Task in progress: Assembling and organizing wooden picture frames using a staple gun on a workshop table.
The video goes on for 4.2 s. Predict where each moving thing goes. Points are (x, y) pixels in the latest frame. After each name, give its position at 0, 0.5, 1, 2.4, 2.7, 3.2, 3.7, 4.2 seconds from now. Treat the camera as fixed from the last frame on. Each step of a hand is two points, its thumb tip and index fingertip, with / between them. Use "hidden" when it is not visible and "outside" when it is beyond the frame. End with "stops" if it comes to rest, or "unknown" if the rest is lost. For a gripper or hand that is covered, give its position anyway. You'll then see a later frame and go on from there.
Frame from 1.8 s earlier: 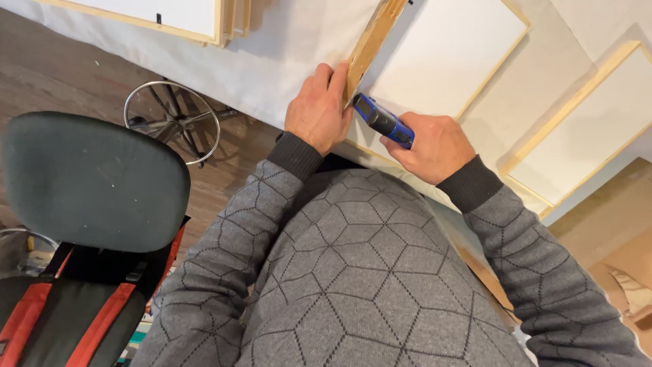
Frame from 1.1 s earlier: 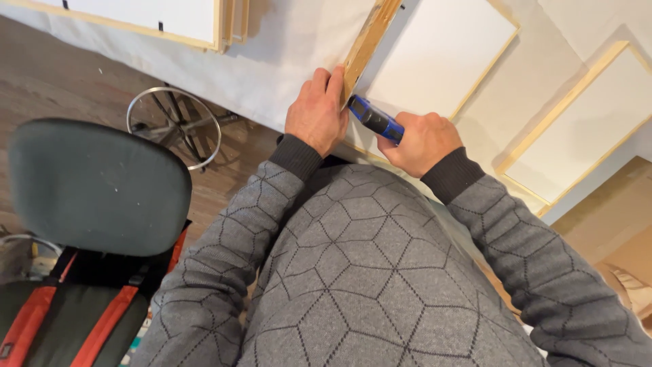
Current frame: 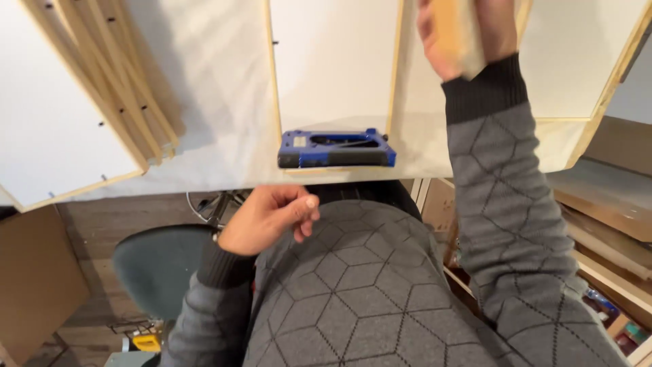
blue staple gun: (336, 149) (331, 148) (299, 143) (362, 41) (358, 45) (358, 127) (360, 137) (364, 139)
wooden block strip: (455, 25) (406, 61) (399, 63) (389, 47) (388, 47) (390, 77) (390, 86) (391, 90)
left hand: (314, 200)/(312, 216) (311, 158)/(325, 151) (306, 160)/(300, 145) (332, 56)/(331, 43) (330, 57)/(317, 49) (333, 144)/(330, 133) (340, 157)/(331, 142) (347, 157)/(337, 144)
right hand: outside (398, 108)/(419, 74) (387, 103)/(412, 81) (383, 48)/(409, 32) (383, 45)/(409, 32) (383, 130)/(406, 115) (382, 133)/(403, 125) (382, 132)/(402, 125)

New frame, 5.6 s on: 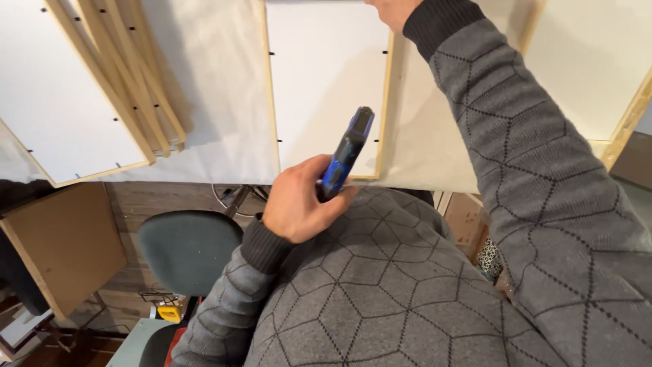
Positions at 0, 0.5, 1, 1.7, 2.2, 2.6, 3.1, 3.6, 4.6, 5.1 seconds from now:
blue staple gun: (344, 155) (327, 109) (308, 81) (289, 46) (288, 43) (290, 47) (335, 61) (355, 50) (376, 68) (385, 99)
wooden block strip: hidden outside outside outside outside outside outside outside outside (252, 193)
left hand: (352, 193)/(335, 179) (324, 172)/(316, 114) (293, 13)/outside outside outside outside (299, 1)/outside outside outside (261, 185)/(231, 166)

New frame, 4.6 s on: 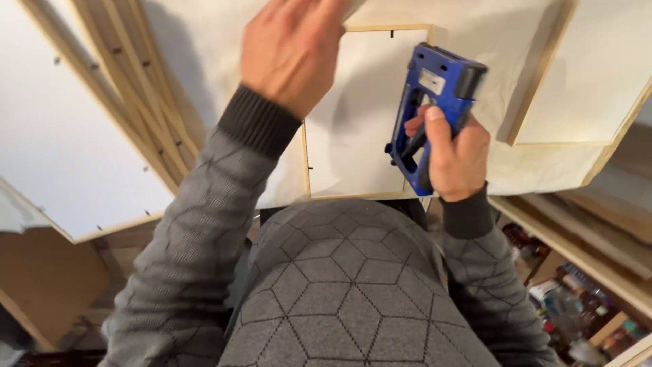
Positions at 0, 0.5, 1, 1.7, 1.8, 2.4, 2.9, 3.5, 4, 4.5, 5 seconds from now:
blue staple gun: (433, 112) (440, 135) (442, 161) (343, 159) (341, 161) (341, 152) (383, 171) (387, 177) (392, 158) (500, 124) (489, 123)
wooden block strip: (349, 8) (290, 219) (336, 193) (334, 190) (334, 192) (335, 193) (328, 199) (329, 195) (326, 194) (271, 116) (270, 108)
left hand: (335, 35)/(346, 5) (296, 216)/(266, 202) (352, 199)/(295, 198) (322, 200)/(319, 193) (320, 201)/(317, 193) (319, 201)/(317, 193) (356, 202)/(352, 191) (368, 200)/(364, 194) (365, 203)/(362, 195) (285, 135)/(252, 113) (304, 140)/(276, 114)
right hand: (429, 112)/(420, 114) (441, 146)/(433, 140) (436, 179)/(438, 163) (352, 162)/(342, 147) (348, 162)/(341, 148) (356, 150)/(349, 137) (398, 169)/(389, 158) (401, 177)/(396, 160) (414, 174)/(408, 160) (493, 120)/(485, 122) (486, 139)/(514, 121)

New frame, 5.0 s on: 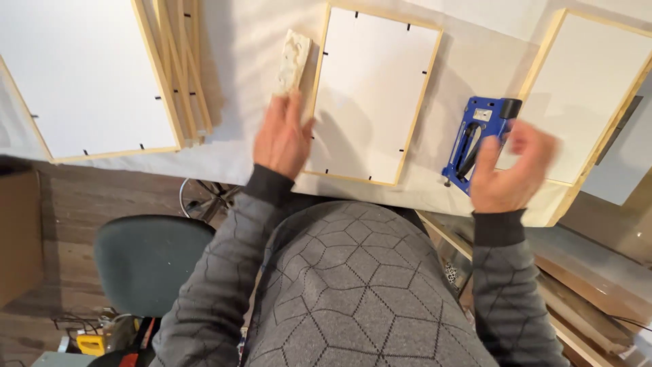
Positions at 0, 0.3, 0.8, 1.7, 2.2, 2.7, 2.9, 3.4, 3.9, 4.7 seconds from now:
blue staple gun: (479, 141) (479, 141) (479, 141) (522, 167) (618, 153) (566, 176) (528, 180) (605, 155) (543, 102) (514, 97)
wooden block strip: (288, 87) (278, 106) (278, 106) (344, 98) (506, 107) (464, 122) (442, 136) (433, 95) (460, 95) (467, 71)
wooden picture frame with white backing: (581, 94) (581, 94) (581, 94) (581, 94) (576, 106) (539, 118) (511, 124) stops
left hand: (314, 121)/(294, 89) (329, 144)/(308, 103) (344, 131)/(335, 91) (368, 140)/(349, 117) (516, 139)/(509, 121) (484, 163)/(475, 145) (463, 168)/(454, 150) (439, 139)/(428, 110) (457, 132)/(444, 102) (469, 101)/(459, 71)
right hand: (479, 137)/(505, 124) (393, 153)/(413, 132) (444, 174)/(461, 155) (525, 193)/(513, 178) outside/(613, 153) (600, 181)/(568, 164) (555, 182)/(530, 167) (616, 169)/(592, 155) (567, 120)/(569, 110) (539, 111)/(542, 101)

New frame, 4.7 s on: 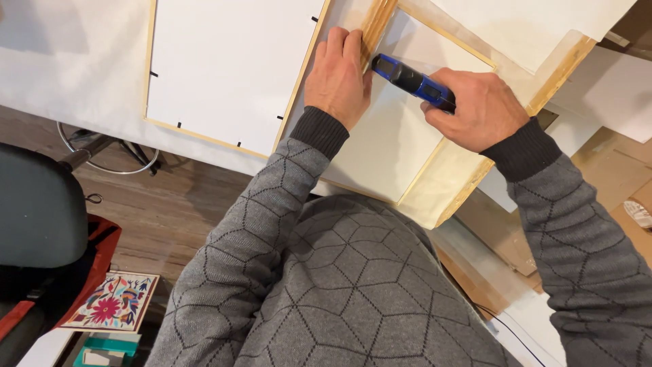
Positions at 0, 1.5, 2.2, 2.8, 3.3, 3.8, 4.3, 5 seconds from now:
blue staple gun: (414, 83) (364, 168) (362, 163) (359, 157) (368, 167) (368, 167) (362, 168) (397, 156)
wooden block strip: (371, 36) (341, 97) (340, 102) (338, 97) (336, 102) (529, 169) (457, 133) (466, 125)
left hand: (368, 76)/(357, 32) (327, 155)/(317, 124) (326, 154)/(318, 126) (325, 152)/(317, 127) (316, 163)/(301, 141) (392, 222)/(387, 209) (388, 181)/(380, 178) (409, 176)/(412, 160)
right hand: (428, 107)/(436, 95) (363, 193)/(377, 180) (362, 188)/(379, 178) (364, 184)/(382, 178) (392, 205)/(403, 159) (505, 167)/(518, 163) (435, 137)/(457, 138) (440, 126)/(465, 128)

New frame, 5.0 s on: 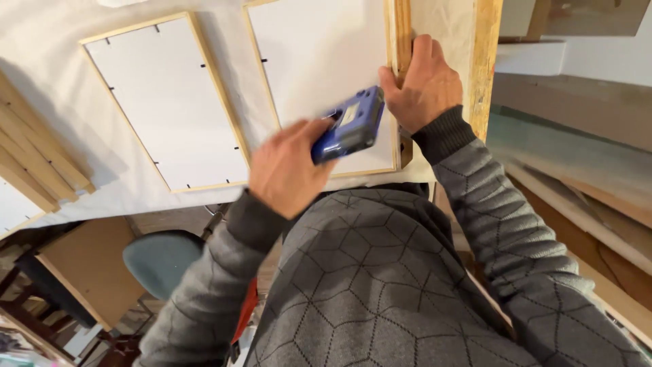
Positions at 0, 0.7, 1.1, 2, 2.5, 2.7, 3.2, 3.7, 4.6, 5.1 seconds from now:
blue staple gun: (344, 126) (340, 60) (344, 60) (343, 67) (344, 154) (354, 151) (355, 150) (358, 150) (354, 157) (346, 151)
wooden block strip: (401, 51) (397, 47) (394, 46) (395, 50) (400, 83) (401, 85) (400, 85) (402, 86) (462, 3) outside
left hand: (329, 147)/(329, 130) (322, 67)/(324, 48) (323, 62)/(324, 48) (327, 87)/(326, 69) (336, 170)/(332, 154) (345, 166)/(340, 153) (346, 162)/(340, 151) (349, 163)/(345, 148) (343, 190)/(335, 169) (336, 196)/(320, 166)
right hand: (383, 68)/(413, 52) (384, 51)/(411, 34) (385, 51)/(411, 35) (387, 72)/(410, 56) (392, 138)/(413, 127) (392, 136)/(414, 131) (392, 134)/(416, 121) (392, 137)/(416, 127) (470, 40)/(490, 22) unknown

